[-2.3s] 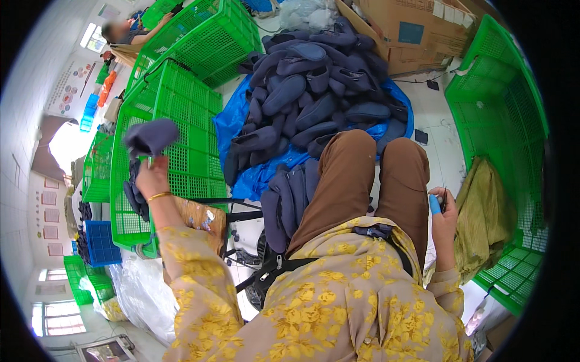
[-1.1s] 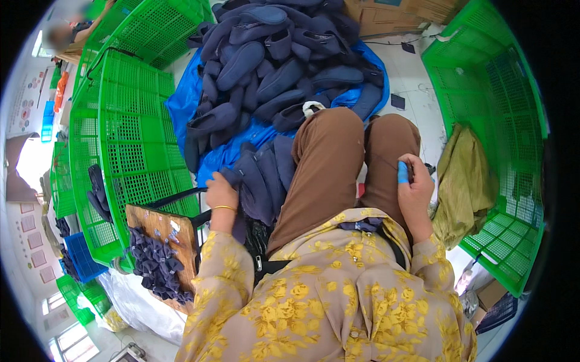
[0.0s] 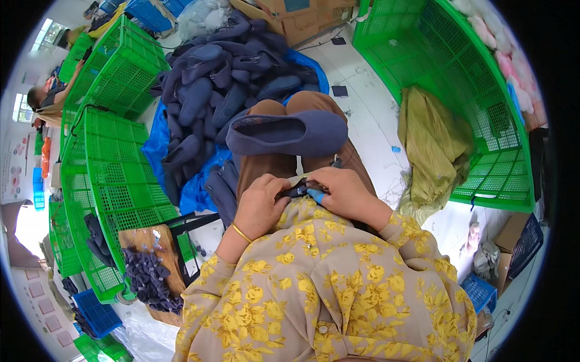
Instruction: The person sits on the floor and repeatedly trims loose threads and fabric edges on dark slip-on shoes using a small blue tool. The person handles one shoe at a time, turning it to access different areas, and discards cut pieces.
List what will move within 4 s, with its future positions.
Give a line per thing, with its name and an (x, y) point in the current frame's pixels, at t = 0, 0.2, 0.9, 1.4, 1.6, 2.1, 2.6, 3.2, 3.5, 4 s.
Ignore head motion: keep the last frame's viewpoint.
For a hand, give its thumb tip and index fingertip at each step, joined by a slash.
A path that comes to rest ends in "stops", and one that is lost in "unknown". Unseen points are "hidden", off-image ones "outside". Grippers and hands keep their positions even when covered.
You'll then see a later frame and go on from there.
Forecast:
navy fabric bow with metal center: (297, 189) (300, 187) (378, 117) (318, 145) (300, 167) (294, 188) (294, 207) (293, 208) (294, 210) (296, 213)
small black thread snips: hidden hidden (357, 132) (365, 144) (343, 169) (344, 176) (341, 206) (341, 220) (337, 226) (335, 226)
left hand: (286, 199)/(287, 186) (287, 201)/(286, 176) (235, 153)/(228, 142) (290, 174)/(287, 158) (297, 172)/(296, 159) (289, 190)/(290, 173) (290, 211)/(289, 195) (288, 213)/(283, 195) unknown
right hand: (314, 190)/(312, 181) (320, 183)/(319, 177) (357, 125)/(354, 123) (335, 147)/(334, 149) (318, 174)/(320, 169) (324, 191)/(324, 175) (344, 205)/(315, 194) (345, 214)/(311, 202) (340, 221)/(311, 207) (341, 220)/(310, 212)

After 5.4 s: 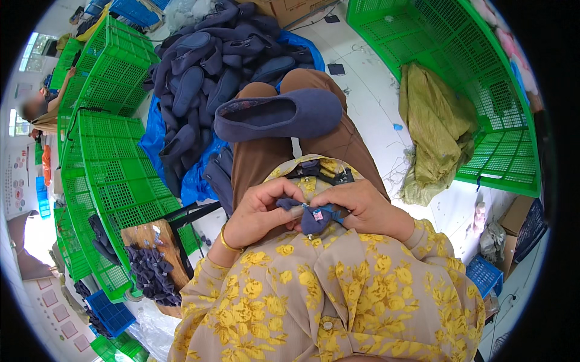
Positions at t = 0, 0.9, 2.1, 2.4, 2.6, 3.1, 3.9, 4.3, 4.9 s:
navy fabric bow with metal center: (305, 213) (303, 196) (303, 192) (298, 191) (302, 191) (298, 190) (304, 191) (300, 179) (322, 151)
small black thread snips: (337, 214) (339, 191) (333, 183) (323, 195) (348, 183) (318, 191) (363, 170) (488, 126) (433, 138)
left hand: (298, 210)/(303, 202) (297, 194)/(300, 186) (304, 196)/(307, 187) (303, 194)/(305, 185) (299, 191)/(300, 185) (300, 191)/(299, 186) (302, 190)/(302, 189) (292, 177)/(294, 176) (318, 148)/(318, 153)
right hand: (342, 217)/(313, 205) (328, 197)/(322, 182) (319, 188)/(317, 178) (324, 191)/(314, 183) (331, 182)/(324, 171) (321, 190)/(314, 180) (341, 166)/(338, 157) (498, 102)/(493, 88) (403, 156)/(409, 130)

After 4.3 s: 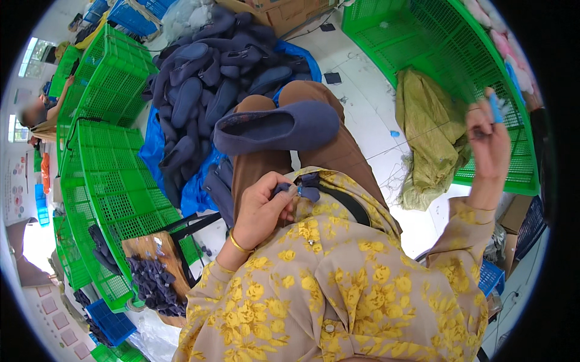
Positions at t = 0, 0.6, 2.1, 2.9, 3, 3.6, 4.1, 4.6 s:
navy slip-on shoe: (276, 128) (276, 128) (284, 147) (286, 144) stops
navy fabric bow with metal center: (298, 191) (319, 164) (312, 147) (310, 148) (309, 148) (304, 156) stops
small black thread snips: (481, 129) (427, 146) (337, 153) (328, 152) (325, 154) (332, 169) (328, 168) (325, 168)
left hand: (291, 189)/(292, 188) (315, 161)/(315, 166) (299, 155)/(300, 151) (310, 143)/(309, 150) (310, 145)/(310, 150) (301, 159)/(304, 151) stops
right hand: (491, 105)/(485, 92) (398, 165)/(403, 139) (321, 153)/(323, 151) (318, 156)/(323, 152) (318, 157)/(322, 152) (331, 175)/(319, 160) (331, 174)/(318, 159) (327, 172)/(316, 156)

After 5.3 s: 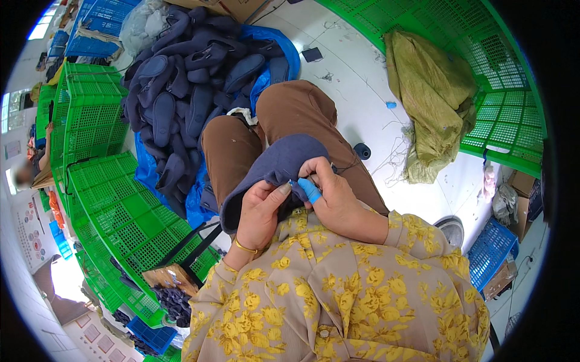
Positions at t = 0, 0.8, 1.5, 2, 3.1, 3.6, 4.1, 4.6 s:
navy fabric bow with metal center: (287, 182) (287, 184) (290, 183) (292, 183) (299, 179) (301, 176) (292, 176) (291, 178)
small black thread snips: (314, 180) (447, 63) (332, 190) (319, 198) (309, 179) (314, 164) (303, 166) (293, 173)
right hand: (306, 188)/(302, 173) (442, 64)/(424, 52) (337, 185)/(315, 172) (326, 202)/(307, 180) (322, 179)/(314, 176) (327, 164)/(303, 167) (310, 167)/(306, 155) (297, 171)/(282, 161)

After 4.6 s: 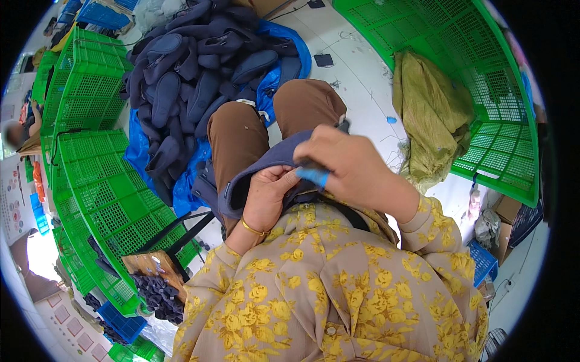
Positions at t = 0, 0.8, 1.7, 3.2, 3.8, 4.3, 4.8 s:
navy slip-on shoe: (271, 166) (271, 173) (234, 158) (243, 158) (247, 158) stops
navy fabric bow with metal center: (303, 172) (304, 175) hidden (249, 211) stops
small black thread snips: (311, 166) (338, 125) (344, 134) (276, 201) (273, 205) (273, 205) (276, 209)
left hand: (298, 173)/(303, 171) (309, 181)/(298, 185) (247, 207)/(238, 191) (249, 216)/(242, 209) stops
right hand: (315, 165)/(303, 152) (302, 141)/(298, 138) (322, 139)/(318, 132) (282, 202)/(258, 202) (279, 203)/(256, 204) (278, 202)/(254, 203) (283, 201)/(255, 204)

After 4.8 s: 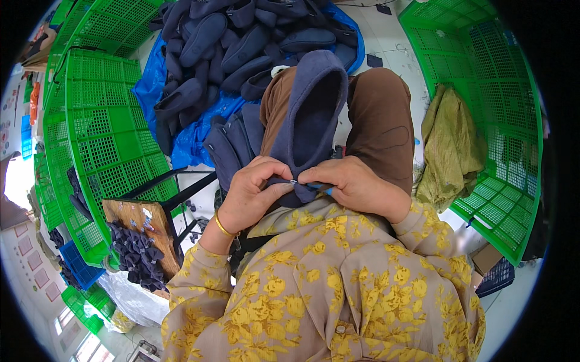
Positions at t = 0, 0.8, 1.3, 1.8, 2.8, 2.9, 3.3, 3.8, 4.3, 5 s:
navy slip-on shoe: (309, 125) (309, 125) (304, 125) (305, 126) (302, 123) (300, 122) stops
small black thread snips: (321, 190) (302, 193) (366, 141) (330, 184) (319, 179) (314, 179) (292, 178) (313, 171) (293, 172) (341, 153)
right hand: (329, 184)/(301, 178) (312, 187)/(303, 181) (333, 154)/(333, 149) (329, 189)/(312, 178) (320, 180)/(305, 174) (317, 179)/(304, 174) (305, 179)/(294, 165) (306, 156)/(299, 153) (310, 171)/(296, 163) (335, 154)/(328, 149)

